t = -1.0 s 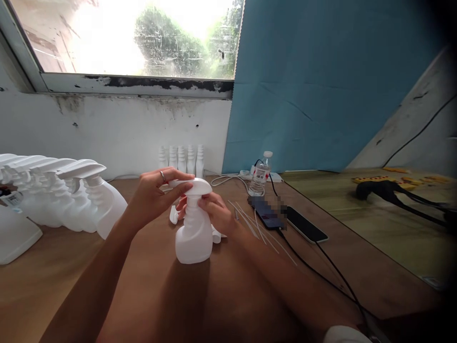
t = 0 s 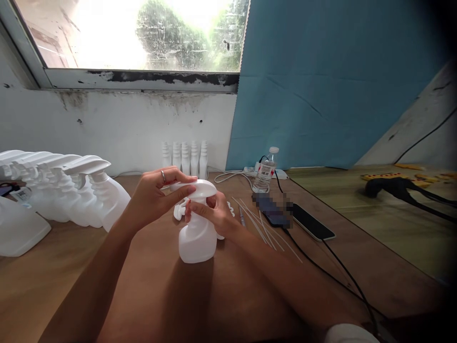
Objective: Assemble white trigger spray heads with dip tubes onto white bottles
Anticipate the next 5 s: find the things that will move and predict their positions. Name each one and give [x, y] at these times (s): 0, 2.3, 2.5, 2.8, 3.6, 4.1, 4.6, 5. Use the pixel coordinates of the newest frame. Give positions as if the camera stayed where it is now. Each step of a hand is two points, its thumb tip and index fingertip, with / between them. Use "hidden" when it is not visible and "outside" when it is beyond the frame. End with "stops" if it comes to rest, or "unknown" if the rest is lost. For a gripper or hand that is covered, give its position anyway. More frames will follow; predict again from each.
white plastic bottle: [198, 239] [28, 238] stops
white trigger spray head: [220, 236] [220, 236] [220, 236] [220, 236] [214, 229] stops
small white ring gasket: hidden hidden hidden [230, 214] [224, 214] [215, 225] hidden hidden
left hand: [196, 188]/[195, 184] [77, 258]/[74, 250] [146, 260]/[153, 257] [195, 241]/[202, 232] [211, 234]/[215, 226] [209, 232]/[212, 227] [209, 232]/[214, 222] [209, 232]/[214, 227]
right hand: [191, 204]/[190, 201] [233, 215]/[231, 216] [233, 215]/[230, 215] [233, 215]/[229, 215] [226, 217]/[222, 214] [219, 227]/[214, 226] [217, 228]/[211, 227] [216, 231]/[212, 230]

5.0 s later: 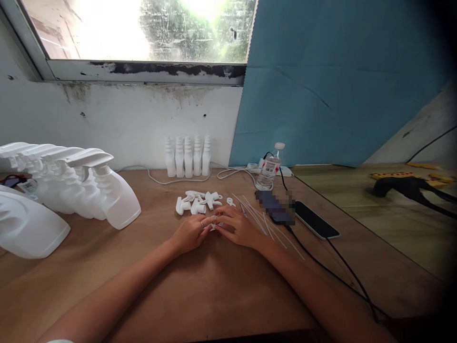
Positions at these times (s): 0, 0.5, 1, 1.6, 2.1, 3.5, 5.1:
thin translucent dip tube: hidden hidden [268, 227] [262, 186] [244, 195] [224, 187] [216, 186]
left hand: [210, 227]/[216, 223] [210, 226]/[214, 223] [210, 226]/[212, 218] [211, 228]/[215, 216] [212, 228]/[216, 217] [211, 228]/[216, 213] [174, 170]/[168, 165]
right hand: [218, 226]/[214, 225] [215, 230]/[209, 221] [250, 208]/[251, 211] [257, 187]/[255, 183] [239, 198]/[233, 197] [217, 216]/[215, 221] [211, 232]/[207, 219]

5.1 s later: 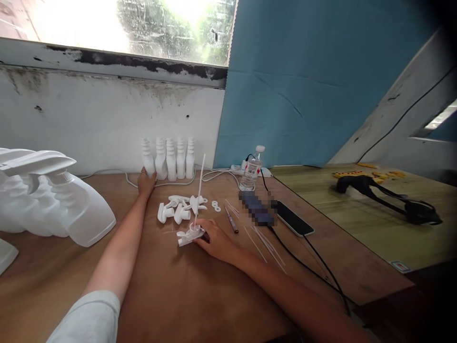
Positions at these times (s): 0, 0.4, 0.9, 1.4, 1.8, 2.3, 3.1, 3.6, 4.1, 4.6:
white plastic bottle: [149, 159] [141, 167] [154, 177] [161, 184] [175, 212] [192, 247] [195, 248] [197, 253] [192, 253] [192, 257]
white trigger spray head: [191, 235] [205, 230] [243, 203] [234, 202] [228, 203] [197, 187] [179, 192] [185, 193] [185, 196] [184, 198]
thin translucent dip tube: [200, 191] [192, 196] [204, 179] [203, 188] hidden hidden hidden hidden hidden hidden
left hand: [155, 174]/[149, 169] [146, 183]/[137, 173] [148, 190]/[143, 177] [153, 191]/[151, 180] [161, 223]/[161, 208] [178, 260]/[176, 233] [177, 259]/[178, 227] [182, 196]/[185, 181] [182, 196]/[186, 185] [181, 200]/[183, 189]
right hand: [195, 241]/[192, 227] [211, 226]/[205, 213] [245, 201]/[235, 196] [238, 201]/[227, 195] [243, 195]/[222, 202] [198, 206]/[192, 189] [182, 210]/[176, 207] [190, 209]/[178, 212] [175, 219]/[177, 200] [174, 223]/[176, 192]

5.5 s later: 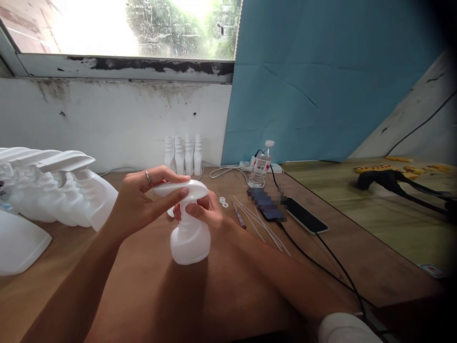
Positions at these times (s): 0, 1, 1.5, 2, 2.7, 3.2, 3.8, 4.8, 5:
white plastic bottle: [191, 240] [173, 262] [111, 254] [25, 244] stops
white trigger spray head: [187, 191] [153, 216] [67, 205] outside stops
white trigger spray head: [174, 208] [174, 208] [174, 208] [174, 208] [174, 213] [202, 240] stops
small white ring gasket: hidden [226, 206] [226, 206] [225, 206] [211, 230] [208, 235] hidden hidden hidden
left hand: [188, 192]/[187, 184] [166, 274]/[163, 255] unknown
right hand: [187, 207]/[180, 200] [170, 250]/[156, 222] [227, 206]/[222, 202] [226, 212]/[223, 209] [209, 233]/[208, 231] [211, 231]/[206, 230] [207, 246]/[200, 243] [231, 209]/[225, 211] [248, 210]/[251, 215]

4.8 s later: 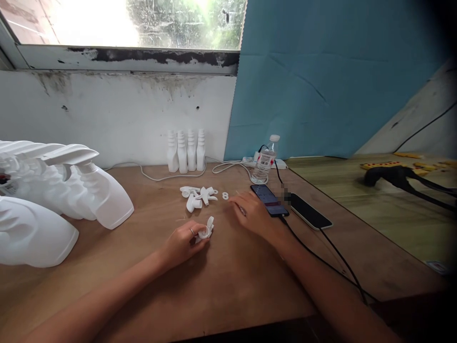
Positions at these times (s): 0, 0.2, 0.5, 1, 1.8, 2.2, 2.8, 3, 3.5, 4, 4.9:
white plastic bottle: [173, 153] [173, 153] [173, 153] [173, 153] [173, 153] [173, 153] [173, 153] [173, 153] [173, 153] [171, 152] [169, 189]
white trigger spray head: [207, 230] [206, 230] [205, 231] [204, 231] [205, 232] [205, 232] [203, 235] [200, 233] [200, 239] [202, 235] [259, 182]
thin translucent dip tube: hidden [265, 232] [265, 233] [254, 226] [247, 191] [233, 202] [228, 211] [205, 219] [203, 213] [189, 199] [223, 177]
left hand: [205, 241]/[206, 233] [205, 240]/[206, 234] [205, 241]/[206, 227] [207, 241]/[208, 232] [207, 242]/[209, 232] [207, 242]/[209, 231] [208, 241]/[208, 235] [207, 240]/[206, 237] [174, 182]/[173, 180] [174, 165]/[168, 165] [159, 203]/[156, 194]
right hand: [234, 205]/[228, 206] [251, 205]/[254, 211] [258, 224]/[265, 228] [247, 216]/[254, 221] [229, 206]/[226, 207] [216, 219]/[212, 220] [205, 228]/[205, 235] [201, 228]/[206, 237] [201, 239]/[198, 234] [202, 239]/[200, 226] [261, 187]/[255, 176]

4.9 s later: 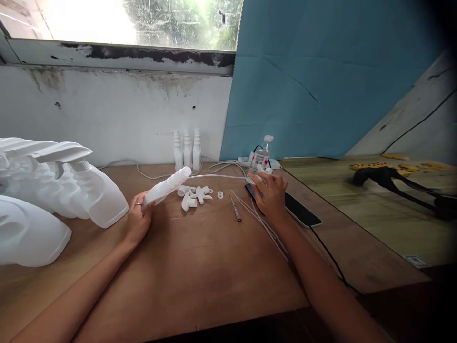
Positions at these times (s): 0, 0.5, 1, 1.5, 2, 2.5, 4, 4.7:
white plastic bottle: [164, 188] [167, 189] [167, 189] [168, 190] [174, 206] [187, 217] [193, 254] [187, 272]
white trigger spray head: [253, 180] [252, 179] [252, 178] [257, 177] [275, 165] [244, 146] [197, 174] [194, 182]
thin translucent dip tube: [218, 175] [219, 175] [219, 171] [223, 173] [232, 171] [229, 174] hidden hidden
left hand: [153, 201]/[151, 192] [154, 201]/[152, 192] [155, 202]/[153, 192] [156, 204]/[154, 192] [152, 208]/[158, 202] [167, 215]/[173, 208] [185, 239]/[189, 225] [190, 183]/[191, 172]
right hand: [255, 185]/[249, 175] [256, 185]/[250, 174] [257, 184]/[252, 174] [259, 182]/[255, 170] [268, 176]/[261, 169] [240, 168]/[229, 166] [203, 190]/[192, 184] [194, 206]/[193, 189]

